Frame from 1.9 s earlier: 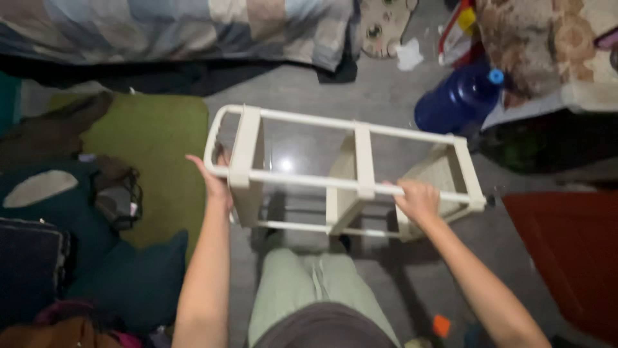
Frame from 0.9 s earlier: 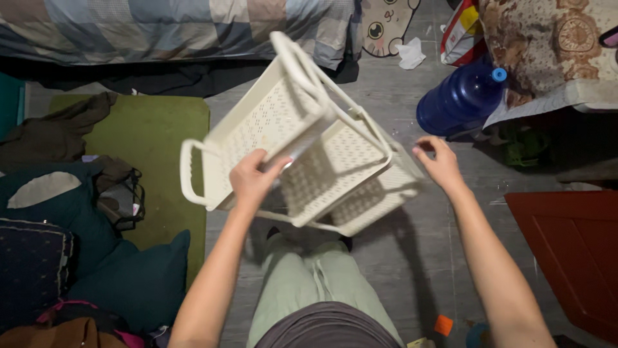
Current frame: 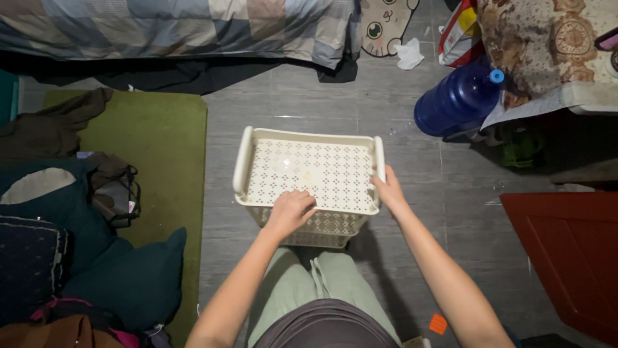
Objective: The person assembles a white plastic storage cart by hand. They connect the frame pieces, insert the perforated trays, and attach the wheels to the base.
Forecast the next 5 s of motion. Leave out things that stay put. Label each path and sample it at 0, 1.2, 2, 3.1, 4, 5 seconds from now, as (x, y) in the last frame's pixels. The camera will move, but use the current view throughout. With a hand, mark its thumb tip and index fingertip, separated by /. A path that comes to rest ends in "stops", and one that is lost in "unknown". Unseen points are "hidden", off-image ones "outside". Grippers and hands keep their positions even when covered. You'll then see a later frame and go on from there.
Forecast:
white three-tier storage cart: (311, 184) (318, 195) (323, 193) (345, 137) (332, 107) (330, 127)
left hand: (315, 210)/(310, 206) (261, 192)/(255, 172) (259, 244)/(254, 196) (250, 175)/(272, 189) (213, 140)/(221, 136) (249, 128)/(260, 126)
right hand: (373, 180)/(375, 168) (393, 184)/(386, 186) (406, 163)/(403, 163) (414, 189)/(432, 175) (494, 119)/(473, 111) (442, 137)/(424, 144)

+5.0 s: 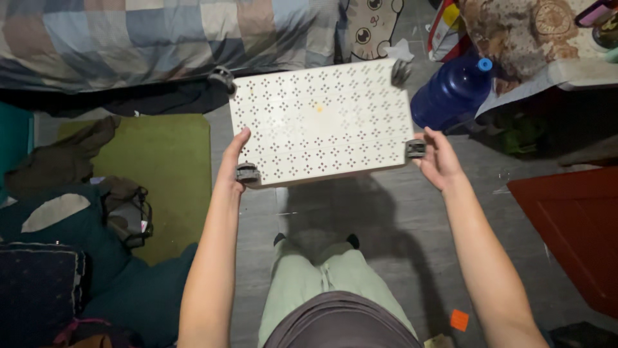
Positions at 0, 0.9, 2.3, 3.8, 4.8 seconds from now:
white three-tier storage cart: (322, 126) (304, 162) (322, 167) (322, 189) (324, 193)
left hand: (245, 132)/(256, 131) (233, 173)/(244, 170) (211, 167)/(245, 169) (252, 161)/(252, 161) (242, 167)/(253, 165)
right hand: (430, 127)/(414, 135) (403, 171)/(383, 169) (429, 169)/(402, 177) (384, 162)/(385, 162) (404, 156)/(387, 162)

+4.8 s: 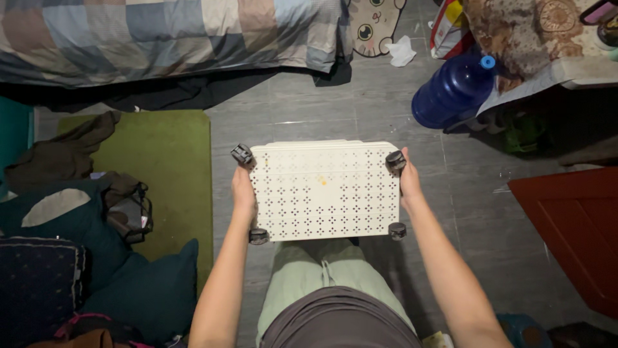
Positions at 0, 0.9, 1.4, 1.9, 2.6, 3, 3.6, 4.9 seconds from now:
white three-tier storage cart: (324, 190) (323, 196) (329, 196) (334, 199) (337, 200) (328, 192) (321, 175) (323, 159)
left hand: (241, 165)/(253, 163) (239, 164)/(258, 172) (244, 165)/(261, 170) (255, 174)/(269, 175) (262, 223)/(265, 210) (256, 210)/(258, 199) (239, 197)/(248, 186) (249, 185)/(241, 157)
right hand: (405, 151)/(387, 157) (399, 150)/(381, 160) (402, 152)/(387, 162) (410, 153)/(391, 161) (423, 165)/(400, 167) (402, 185)/(393, 181) (398, 195)/(394, 182) (421, 171)/(408, 156)

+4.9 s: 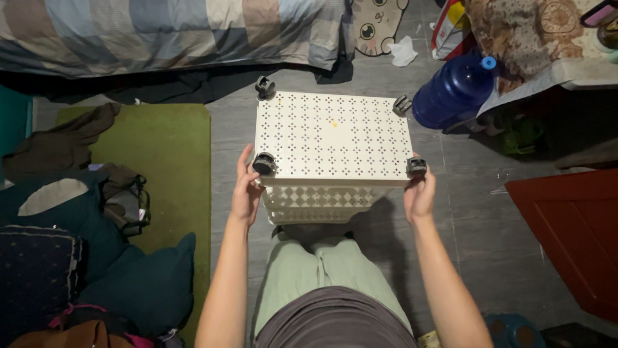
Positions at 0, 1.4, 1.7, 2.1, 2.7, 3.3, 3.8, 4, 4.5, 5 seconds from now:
white three-tier storage cart: (330, 155) (328, 156) (324, 153) (331, 149) (339, 144) (300, 166) (277, 190) (288, 192) (304, 198) (316, 177)
left hand: (256, 176)/(249, 148) (254, 178)/(246, 151) (245, 177)/(242, 148) (255, 188)/(243, 152) (248, 164)/(250, 144) (301, 170)/(291, 172) (340, 208)/(315, 203) (345, 210)/(321, 203) (358, 226)/(339, 222) (359, 137)/(360, 134)
right hand: (426, 171)/(413, 156) (405, 171)/(408, 151) (417, 170)/(408, 151) (427, 154)/(401, 158) (431, 154)/(421, 148) (486, 136)/(497, 129) (376, 177)/(359, 181) (367, 172)/(371, 182) (392, 186)/(389, 197) (372, 192)/(379, 189)

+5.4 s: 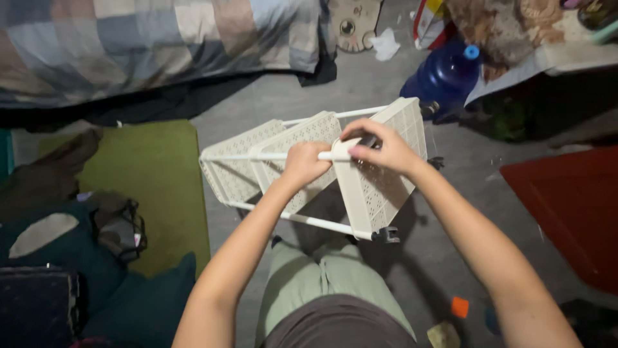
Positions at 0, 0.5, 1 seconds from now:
white three-tier storage cart: (314, 174) (310, 190) (303, 193)
left hand: (330, 158)/(330, 158) (314, 166)/(318, 160) (336, 185)/(337, 172)
right hand: (350, 155)/(347, 135) (334, 176)/(336, 146) (372, 127)/(372, 117)

